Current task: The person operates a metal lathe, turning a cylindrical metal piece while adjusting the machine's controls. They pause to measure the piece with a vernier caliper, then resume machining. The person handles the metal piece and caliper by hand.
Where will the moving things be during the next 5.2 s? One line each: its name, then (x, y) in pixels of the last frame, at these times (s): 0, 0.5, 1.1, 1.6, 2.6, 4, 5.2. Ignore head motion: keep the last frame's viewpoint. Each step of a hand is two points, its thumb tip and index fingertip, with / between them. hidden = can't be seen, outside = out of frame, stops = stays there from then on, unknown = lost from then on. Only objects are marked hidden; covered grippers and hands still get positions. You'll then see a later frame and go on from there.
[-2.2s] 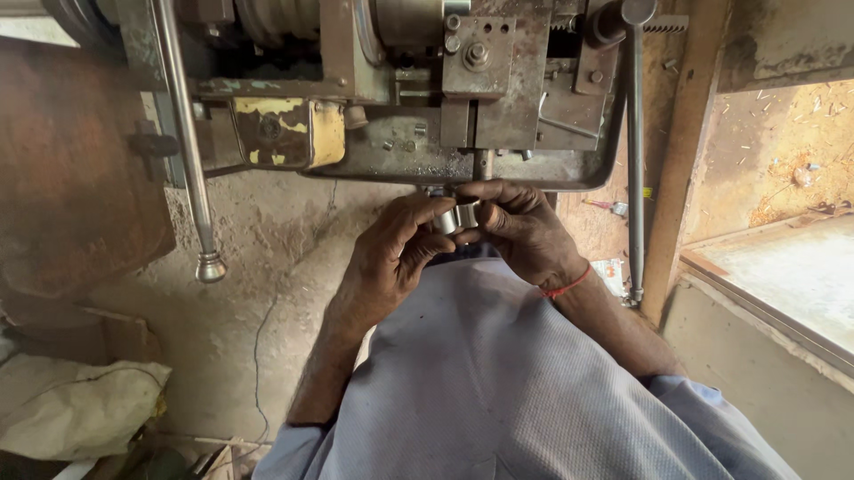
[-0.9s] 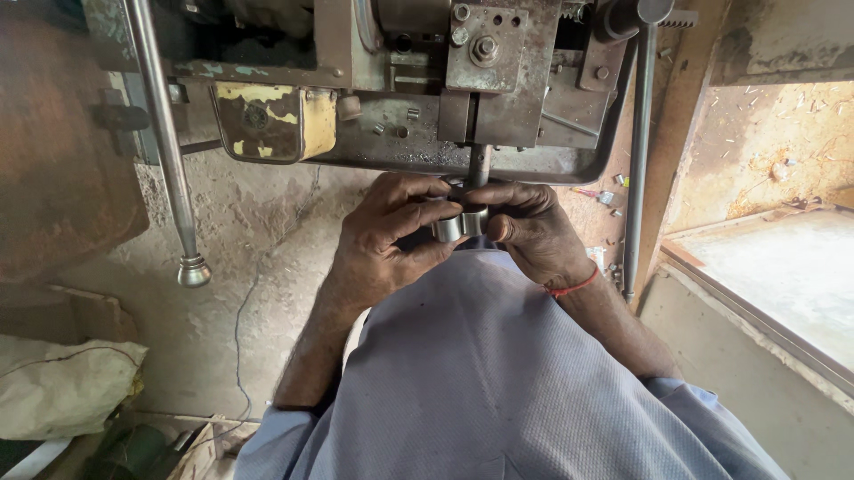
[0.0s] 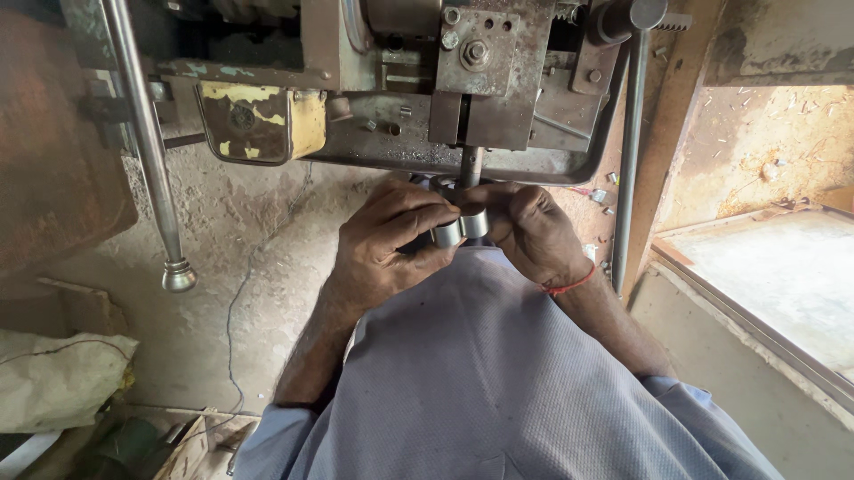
short shiny metal ring: (447, 232) (446, 223) (434, 198) (506, 215) hidden hidden hidden
long steel lever with knob end: (148, 139) (148, 139) (148, 139) (148, 139) (148, 139) outside hidden
left hand: (457, 244)/(452, 210) (448, 238)/(449, 194) (407, 191)/(445, 181) (495, 219)/(514, 212) (499, 208)/(503, 183) outside unknown
right hand: (523, 208)/(480, 197) (487, 221)/(474, 192) (531, 180)/(518, 180) (519, 253)/(540, 219) (634, 281)/(634, 265) (453, 213)/(470, 204) (408, 175)/(416, 189)

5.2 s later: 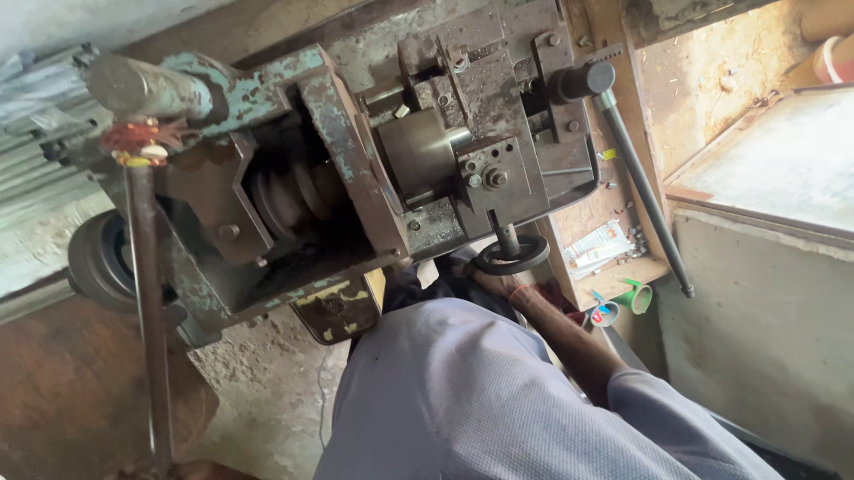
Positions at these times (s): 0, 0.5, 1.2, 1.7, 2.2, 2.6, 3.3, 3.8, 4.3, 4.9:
right hand: (460, 268)/(468, 274) (486, 286)/(482, 286) (506, 278)/(501, 288) (553, 255)/(527, 276) (544, 261)/(536, 259) (501, 282)/(495, 281) (566, 249)/(534, 272) (572, 242)/(545, 272) (571, 238)/(544, 269) (536, 257)/(522, 278)

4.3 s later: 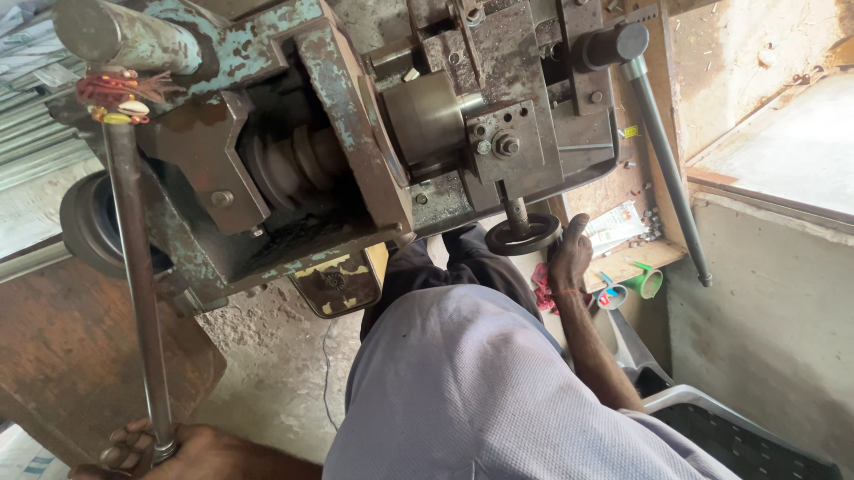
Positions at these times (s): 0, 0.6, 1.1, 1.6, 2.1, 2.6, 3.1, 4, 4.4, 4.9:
long steel lever with knob end: (140, 267) (141, 269) (142, 270) (163, 268) (143, 271) (145, 272) (144, 270) (145, 274) stops
left hand: outside/(98, 461) outside/(87, 455) (94, 471)/(88, 454) (151, 456)/(124, 461) outside/(90, 463) outside/(89, 467) outside/(86, 465) outside/(96, 460) outside/(103, 462) (83, 462)/(102, 451)
right hand: (586, 217)/(554, 248) (546, 235)/(530, 257) (513, 263)/(508, 263) (503, 247)/(498, 242) (541, 244)/(531, 241) (572, 220)/(538, 244) (584, 212)/(553, 247) (525, 261)/(519, 267) (508, 246)/(505, 240) (498, 253)/(497, 259)

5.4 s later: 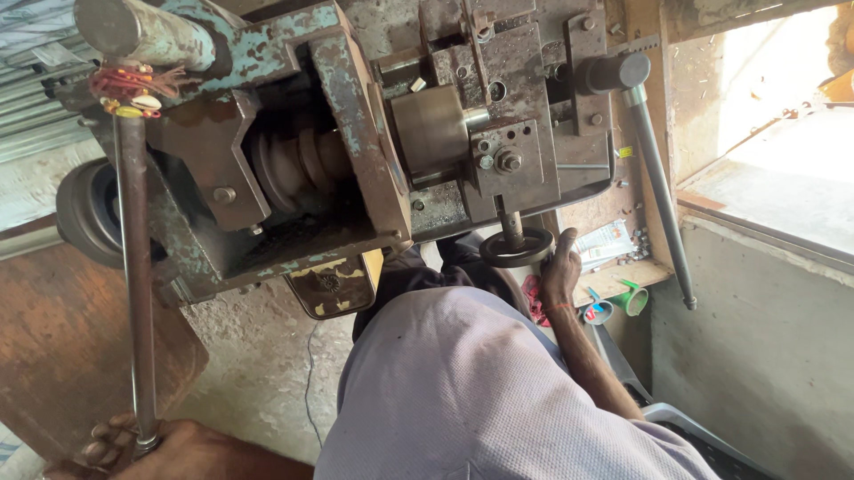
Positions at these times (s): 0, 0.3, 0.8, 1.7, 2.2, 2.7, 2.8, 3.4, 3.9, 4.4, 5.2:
left hand: outside/(65, 458) outside/(74, 449) outside/(77, 446) outside/(64, 457) outside/(68, 459) (97, 476)/(76, 457) outside/(77, 454) outside/(68, 458) outside/(67, 449) outside/(88, 456) outside/(69, 455)
right hand: (575, 231)/(540, 259) (576, 229)/(547, 263) (496, 262)/(493, 269) (497, 267)/(494, 261) (533, 248)/(516, 257) (573, 230)/(535, 254) (575, 230)/(539, 257) (559, 237)/(540, 252) (534, 264)/(523, 271) (495, 258)/(494, 253) (567, 234)/(532, 250)

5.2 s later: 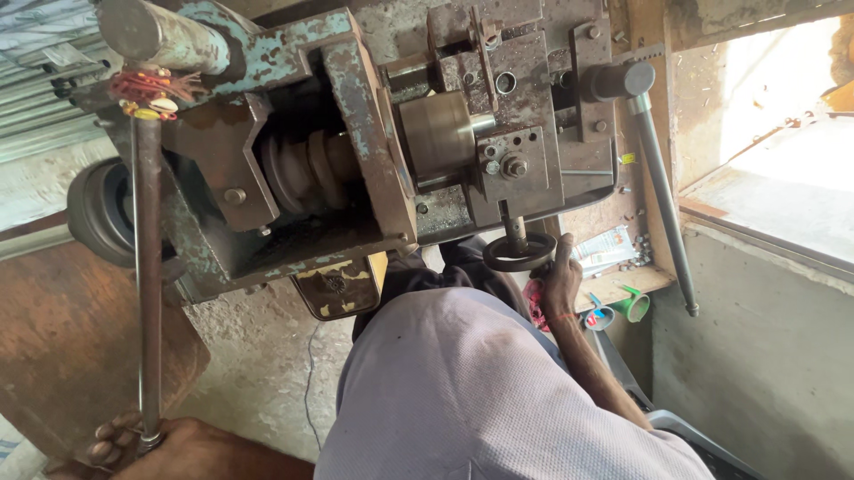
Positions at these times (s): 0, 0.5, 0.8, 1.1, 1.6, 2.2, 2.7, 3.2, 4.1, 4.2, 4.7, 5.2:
long steel lever with knob end: (148, 263) (142, 261) (142, 259) (147, 263) (155, 261) (140, 260) (143, 263) (144, 261) (148, 266) (151, 260) (144, 263) (188, 269)
left hand: outside/(70, 452) outside/(72, 452) outside/(69, 451) outside/(71, 449) outside/(81, 449) outside/(66, 453) outside/(51, 453) outside/(74, 443) outside/(82, 450) (82, 475)/(87, 456) (86, 445)/outside (201, 425)/(157, 470)
right hand: (568, 238)/(533, 253) (577, 233)/(543, 264) (576, 232)/(542, 260) (488, 258)/(490, 261) (511, 258)/(503, 250) (506, 258)/(503, 241) (572, 236)/(537, 260) (577, 229)/(544, 258) (507, 278)/(504, 280) (495, 267)/(496, 262) (479, 273)/(485, 271) (492, 261)/(495, 254)

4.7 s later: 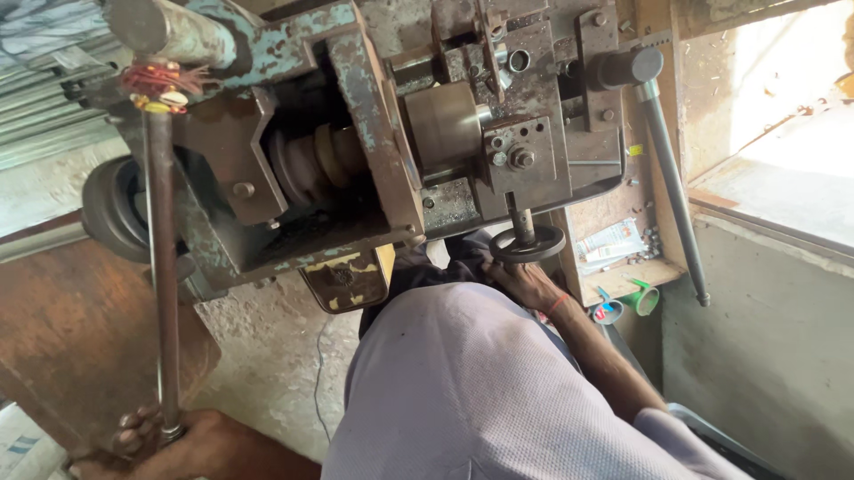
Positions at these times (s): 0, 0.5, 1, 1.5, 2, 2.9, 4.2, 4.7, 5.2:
long steel lever with knob end: (164, 257) (205, 263) (207, 264) (208, 264) (207, 263) (208, 261) hidden (221, 264) (236, 264)
left hand: (112, 431)/(60, 467) (220, 414)/(179, 457) (219, 413)/(183, 455) (222, 414)/(181, 451) (215, 415)/(177, 451) (224, 413)/(185, 446) unknown
right hand: (491, 269)/(497, 267) (504, 256)/(507, 250) (499, 255)/(509, 249) (497, 253)/(510, 251) (496, 254)/(511, 251) (534, 249)/(535, 249) (498, 271)/(500, 273) (500, 254)/(510, 248) (498, 256)/(506, 255)

